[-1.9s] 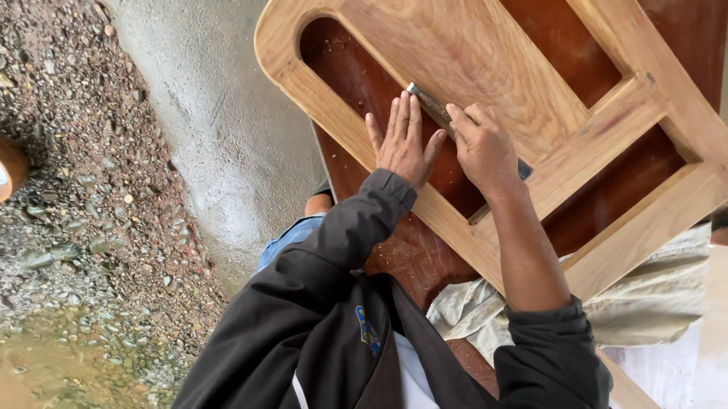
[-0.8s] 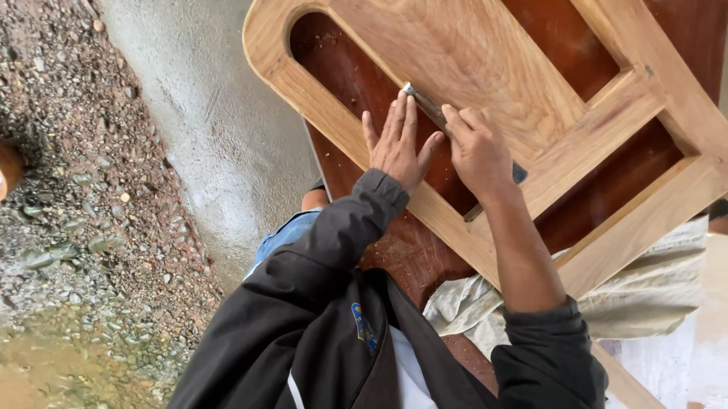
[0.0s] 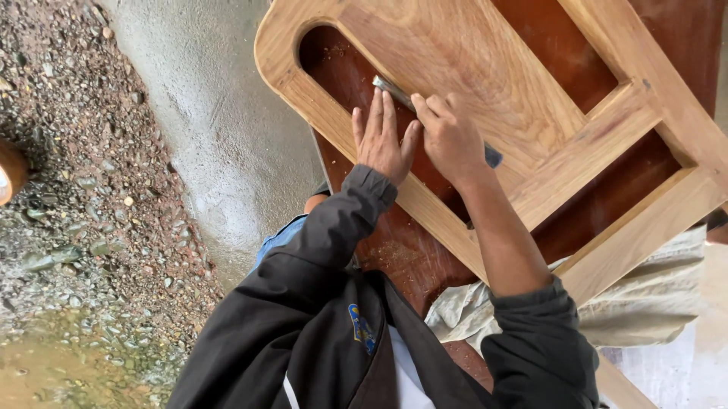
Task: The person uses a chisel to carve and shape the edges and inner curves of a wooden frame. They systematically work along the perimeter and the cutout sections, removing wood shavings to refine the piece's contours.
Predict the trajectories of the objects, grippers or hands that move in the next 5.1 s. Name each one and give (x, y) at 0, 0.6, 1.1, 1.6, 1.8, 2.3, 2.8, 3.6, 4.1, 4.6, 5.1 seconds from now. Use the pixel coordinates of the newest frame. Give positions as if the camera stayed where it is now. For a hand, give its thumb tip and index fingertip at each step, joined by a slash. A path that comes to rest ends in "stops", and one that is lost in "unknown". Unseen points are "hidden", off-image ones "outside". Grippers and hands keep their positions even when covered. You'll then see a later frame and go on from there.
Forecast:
steel chisel with dark handle: (433, 117) (451, 123) (462, 141) (448, 124) (436, 114) (577, 225) (545, 265) (503, 279) (493, 273) stops
left hand: (420, 126)/(390, 93) (440, 134)/(409, 98) (447, 151)/(418, 111) (439, 134)/(406, 97) (420, 119)/(389, 87) (491, 248)/(491, 210) (465, 258)/(479, 226) (457, 284)/(466, 258) (492, 254)/(480, 261) (482, 248)/(477, 254) (498, 271)/(481, 268)
right hand: (423, 121)/(414, 99) (439, 126)/(435, 105) (450, 140)/(444, 119) (437, 127)/(431, 104) (432, 114)/(423, 96) (579, 224)/(582, 207) (543, 264)/(546, 248) (496, 280)/(500, 267) (487, 275)/(487, 261) (488, 276)/(488, 263) (487, 278)/(488, 270)

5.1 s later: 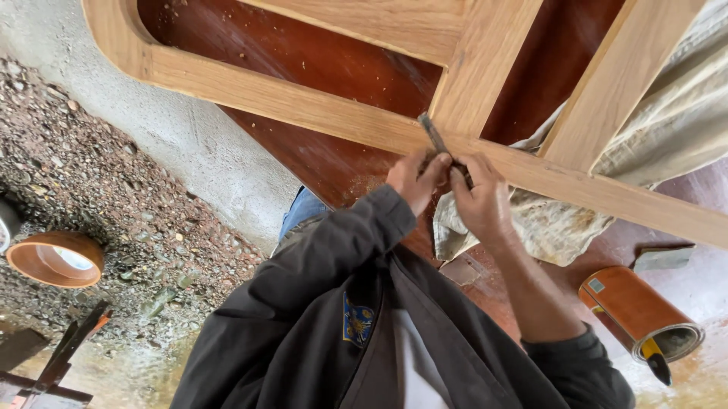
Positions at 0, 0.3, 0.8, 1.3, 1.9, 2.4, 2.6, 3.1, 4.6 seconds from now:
steel chisel with dark handle: (450, 162) (399, 168) (333, 148) (333, 138) (341, 139) (354, 139) (351, 140) (355, 138) (143, 121)
left hand: (457, 155)/(447, 160) (397, 193)/(391, 170) (331, 162)/(328, 143) (332, 148)/(331, 130) (338, 154)/(339, 129) (348, 152)/(352, 127) (348, 153)/(350, 129) (354, 154)/(351, 134) (161, 146)/(165, 141)
right hand: (448, 169)/(447, 159) (401, 154)/(402, 155) (375, 128)/(365, 144) (378, 122)/(366, 138) (386, 124)/(374, 140) (396, 127)/(382, 139) (394, 126)/(381, 139) (416, 139)/(406, 147) (142, 135)/(153, 114)

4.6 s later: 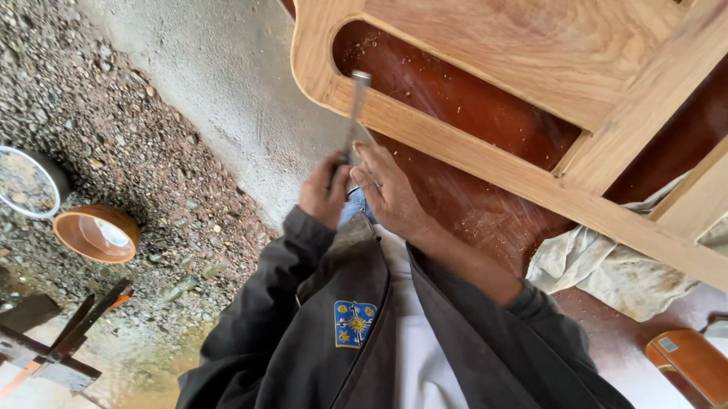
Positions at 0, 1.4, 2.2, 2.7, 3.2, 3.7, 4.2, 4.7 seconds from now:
steel chisel with dark handle: (347, 148) (506, 219) (379, 209) (373, 192) (356, 191) (375, 182) (387, 185) (392, 187)
left hand: (351, 170)/(350, 164) (370, 148)/(378, 138) (311, 130)/(375, 137) (345, 163)/(408, 166) (362, 169)/(412, 177) (389, 181)/(425, 177) (398, 183)/(432, 177) (400, 185)/(433, 177)
right hand: (359, 163)/(356, 143) (506, 211)/(500, 205) (379, 203)/(382, 196) (378, 192)/(379, 185) (357, 192)/(370, 192) (371, 179)/(392, 185) (384, 184)/(407, 187) (390, 186)/(414, 188)

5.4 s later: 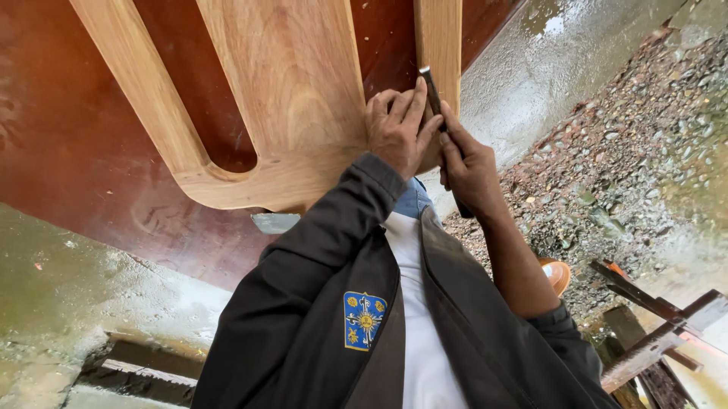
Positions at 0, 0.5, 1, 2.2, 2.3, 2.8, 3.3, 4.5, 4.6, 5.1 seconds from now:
steel chisel with dark handle: (444, 136) (443, 142) (442, 133) (448, 101) (448, 100) (448, 105) (446, 104) (446, 76) (446, 72) (444, 52)
left hand: (443, 117)/(424, 79) (440, 120)/(424, 84) (440, 114)/(423, 77) (442, 81)/(419, 44) (442, 79)/(419, 40) (443, 85)/(421, 48) (442, 82)/(421, 44) (441, 53)/(418, 13) (441, 48)/(418, 6) (437, 20)/outside
right hand: (446, 141)/(443, 108) (444, 144)/(441, 113) (442, 137)/(440, 105) (445, 104)/(443, 66) (445, 110)/(447, 67) (455, 144)/(460, 111) (452, 141)/(459, 108) (452, 116)/(458, 80) (453, 111)/(459, 76) (450, 89)/(454, 50)

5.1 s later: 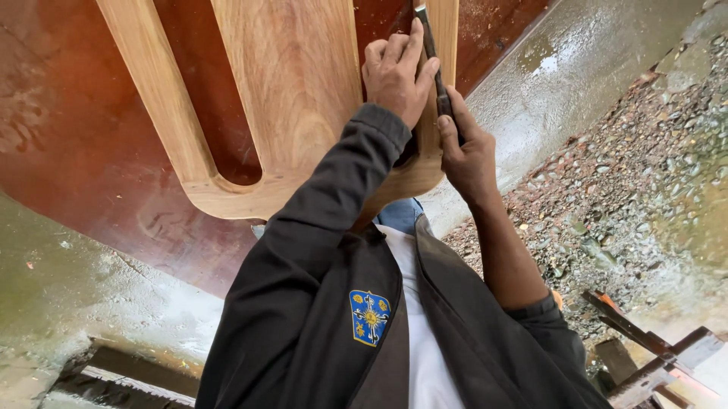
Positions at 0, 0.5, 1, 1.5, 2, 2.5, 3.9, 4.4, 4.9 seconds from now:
steel chisel with dark handle: (440, 86) (439, 63) (439, 63) (436, 87) (433, 78) (430, 66) (436, 63) (439, 175) (437, 176)
left hand: (435, 58)/(416, 17) (434, 33)/outside (434, 34)/outside (433, 58)/(414, 21) (432, 46)/(413, 12) (429, 32)/outside (433, 24)/outside (435, 169)/(419, 133) (441, 159)/(419, 125)
right hand: (444, 119)/(450, 85) (443, 99)/(449, 63) (442, 98)/(448, 63) (438, 122)/(446, 88) (433, 114)/(443, 79) (428, 102)/(439, 66) (435, 93)/(443, 57) (440, 199)/(448, 173) (437, 199)/(446, 175)

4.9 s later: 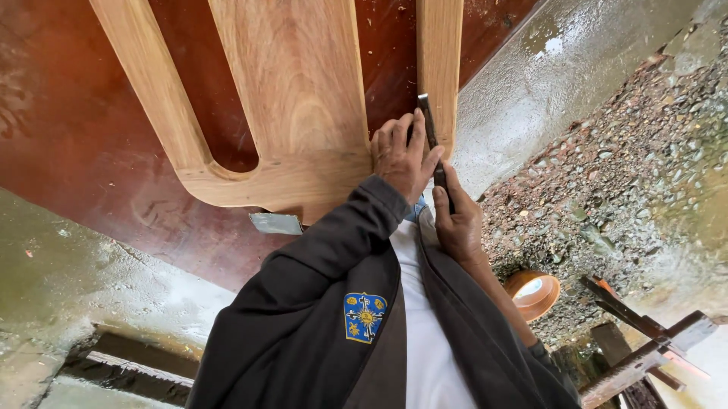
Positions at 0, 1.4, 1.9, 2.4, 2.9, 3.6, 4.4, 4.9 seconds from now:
steel chisel with dark handle: (438, 165) (390, 163) (351, 143) (336, 137) (331, 133) (327, 133) (313, 123) (315, 88)
left hand: (442, 147)/(420, 111) (355, 30)/(322, 0) (352, 72)/(342, 83) (346, 62)/(338, 77) (344, 63)/(337, 77) (342, 55)/(334, 70) (337, 48)/(329, 62) outside
right hand: (438, 188)/(448, 163) (392, 186)/(393, 200) (343, 169)/(344, 170) (328, 159)/(328, 159) (322, 157)/(325, 166) (313, 151)/(320, 162) (284, 148)/(290, 145) (303, 103)/(300, 104)

